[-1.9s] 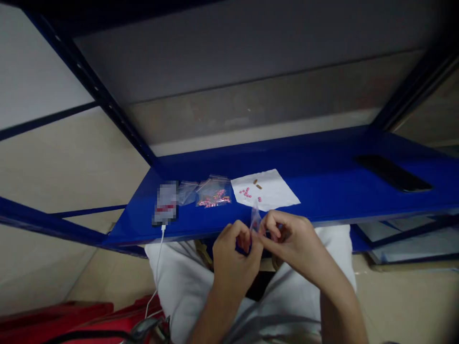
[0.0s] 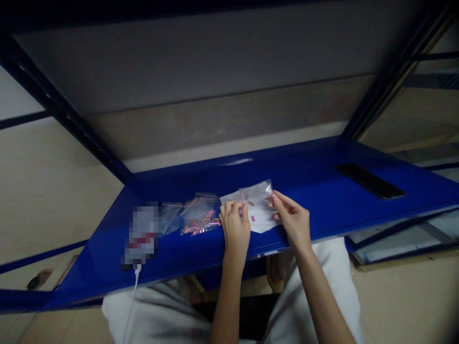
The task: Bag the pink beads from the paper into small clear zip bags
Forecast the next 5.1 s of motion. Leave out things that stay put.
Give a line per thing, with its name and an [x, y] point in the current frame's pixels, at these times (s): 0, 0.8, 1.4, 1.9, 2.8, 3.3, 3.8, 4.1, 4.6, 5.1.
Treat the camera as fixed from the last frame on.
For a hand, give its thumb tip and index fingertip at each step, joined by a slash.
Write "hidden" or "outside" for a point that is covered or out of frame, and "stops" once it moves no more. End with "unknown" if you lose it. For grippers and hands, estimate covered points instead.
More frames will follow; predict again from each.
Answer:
small clear zip bag: [258, 199] [260, 200] [260, 200] [261, 201] [260, 226] [254, 225] [247, 234] [250, 236] [256, 239] [248, 237]
left hand: [245, 206]/[247, 207] [249, 211]/[250, 212] [251, 213]/[252, 213] [250, 212]/[251, 212] [250, 223]/[247, 210] [244, 221]/[243, 219] [237, 215]/[239, 214] [241, 216]/[242, 217] [245, 220]/[247, 224] [237, 216]/[243, 219]
right hand: [274, 199]/[272, 191] [278, 199]/[277, 195] [277, 200]/[276, 193] [271, 201]/[273, 192] [263, 209]/[255, 205] [258, 214]/[253, 213] [251, 219]/[247, 217] [252, 215]/[250, 217] [251, 218]/[249, 221] [253, 216]/[254, 224]

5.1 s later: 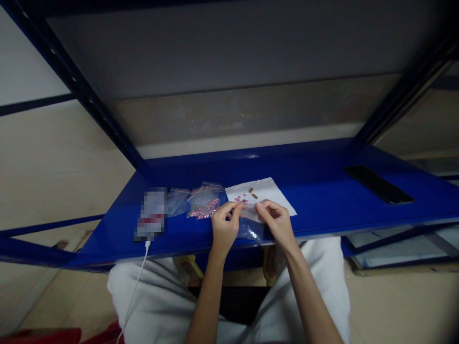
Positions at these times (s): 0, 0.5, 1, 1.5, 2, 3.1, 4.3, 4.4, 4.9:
small clear zip bag: [250, 225] [253, 227] [250, 226] [249, 226] [241, 214] [237, 226] [242, 230] stops
left hand: [242, 205]/[246, 209] [244, 205]/[247, 210] [249, 208]/[249, 208] [246, 205]/[247, 206] [238, 212]/[239, 204] [229, 207]/[229, 208] [233, 211]/[236, 215] stops
right hand: [256, 205]/[257, 213] [259, 204]/[260, 213] [253, 208]/[252, 210] [252, 208]/[251, 209] [243, 220]/[243, 201] [241, 210]/[239, 212] [241, 212]/[244, 219] stops

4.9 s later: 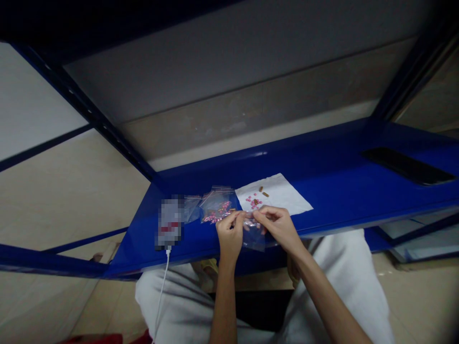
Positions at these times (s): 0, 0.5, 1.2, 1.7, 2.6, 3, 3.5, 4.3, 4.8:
small clear zip bag: [252, 231] [251, 234] [248, 235] [248, 233] [245, 233] [255, 242] [210, 228] [195, 210] [193, 209]
left hand: [243, 211]/[250, 217] [241, 210]/[251, 217] [246, 211]/[249, 215] [243, 211]/[249, 214] [238, 209]/[246, 211] [250, 217]/[257, 221] [206, 205]/[205, 208] [234, 204]/[226, 195] [220, 203]/[227, 204]
right hand: [253, 213]/[255, 222] [254, 213]/[259, 223] [251, 216]/[253, 213] [251, 214]/[251, 215] [255, 214]/[250, 212] [258, 214]/[259, 217] [261, 210]/[256, 216] [256, 212]/[252, 217] [256, 212]/[251, 217]

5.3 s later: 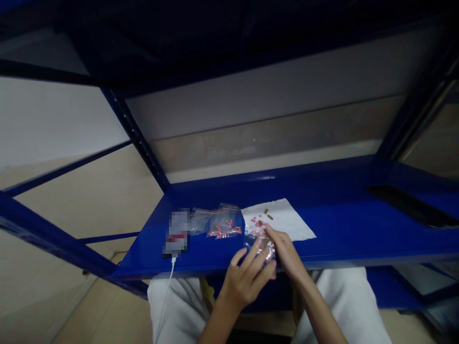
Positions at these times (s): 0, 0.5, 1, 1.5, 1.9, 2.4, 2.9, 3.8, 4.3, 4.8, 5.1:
small clear zip bag: [261, 247] [260, 231] [256, 225] [255, 228] [255, 231] [255, 240] [256, 238] [256, 233] stops
left hand: [269, 271]/[276, 265] [256, 230]/[254, 236] [259, 223]/[252, 234] [259, 226]/[252, 240] [253, 225]/[248, 242] [252, 224]/[249, 242] [252, 225]/[253, 242] [255, 228]/[258, 239] [254, 228]/[261, 234] [255, 229]/[258, 235] [254, 231]/[255, 240]
right hand: [265, 226]/[256, 239] [264, 227]/[258, 223] [261, 225]/[257, 222] [256, 230]/[256, 235] [253, 234]/[255, 239] [255, 238]/[254, 241] [253, 239]/[254, 243] [256, 233]/[253, 226] [255, 236]/[255, 220] [257, 233]/[253, 225] [256, 234]/[252, 230]

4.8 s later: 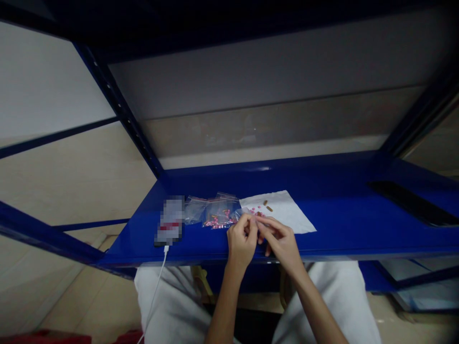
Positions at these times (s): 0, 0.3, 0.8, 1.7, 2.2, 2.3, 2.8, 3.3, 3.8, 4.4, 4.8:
small clear zip bag: [253, 224] [254, 224] [256, 225] [256, 225] [269, 219] [273, 220] [281, 211] [285, 208] stops
left hand: [254, 221]/[257, 227] [254, 223]/[253, 232] [256, 227]/[252, 239] [259, 241]/[257, 261] [269, 234]/[267, 248] [270, 231]/[264, 242] [262, 208]/[267, 215] [272, 212]/[271, 212] [271, 217]/[270, 208] [268, 214]/[266, 207] [269, 217]/[269, 209]
right hand: [258, 226]/[253, 217] [255, 226]/[251, 222] [261, 221]/[256, 219] [263, 228]/[256, 208] [287, 218]/[261, 209] [286, 214]/[260, 208] [295, 206]/[293, 194] [297, 207]/[299, 198] [298, 207]/[298, 198] [303, 206]/[308, 197] [300, 208]/[306, 197]

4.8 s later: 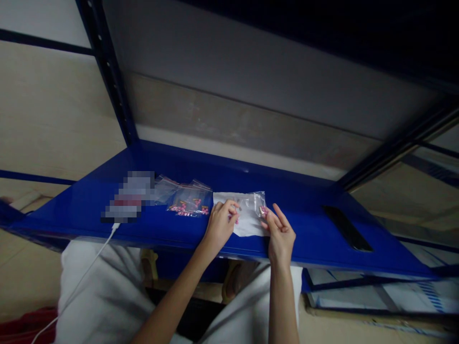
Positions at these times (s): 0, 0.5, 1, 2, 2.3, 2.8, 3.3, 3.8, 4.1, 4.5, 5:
small clear zip bag: [252, 209] [252, 210] [252, 209] [248, 224] [245, 224] [244, 225] [244, 231] [245, 233] stops
left hand: [237, 215]/[239, 208] [237, 214]/[238, 209] [238, 214]/[240, 211] [239, 212]/[239, 202] [242, 220]/[243, 218] [242, 213]/[242, 217] [241, 212]/[243, 215] [242, 213]/[245, 217] [245, 214]/[245, 217] [241, 213]/[242, 218] [242, 215]/[241, 222]
right hand: [268, 213]/[274, 205] [270, 213]/[280, 206] [265, 211]/[270, 204] [255, 215]/[252, 209] [248, 213]/[243, 215] [251, 215]/[246, 213] [248, 216]/[244, 216] [249, 216]/[246, 219] [253, 215]/[250, 221] [249, 217]/[247, 221] [248, 218]/[249, 228]

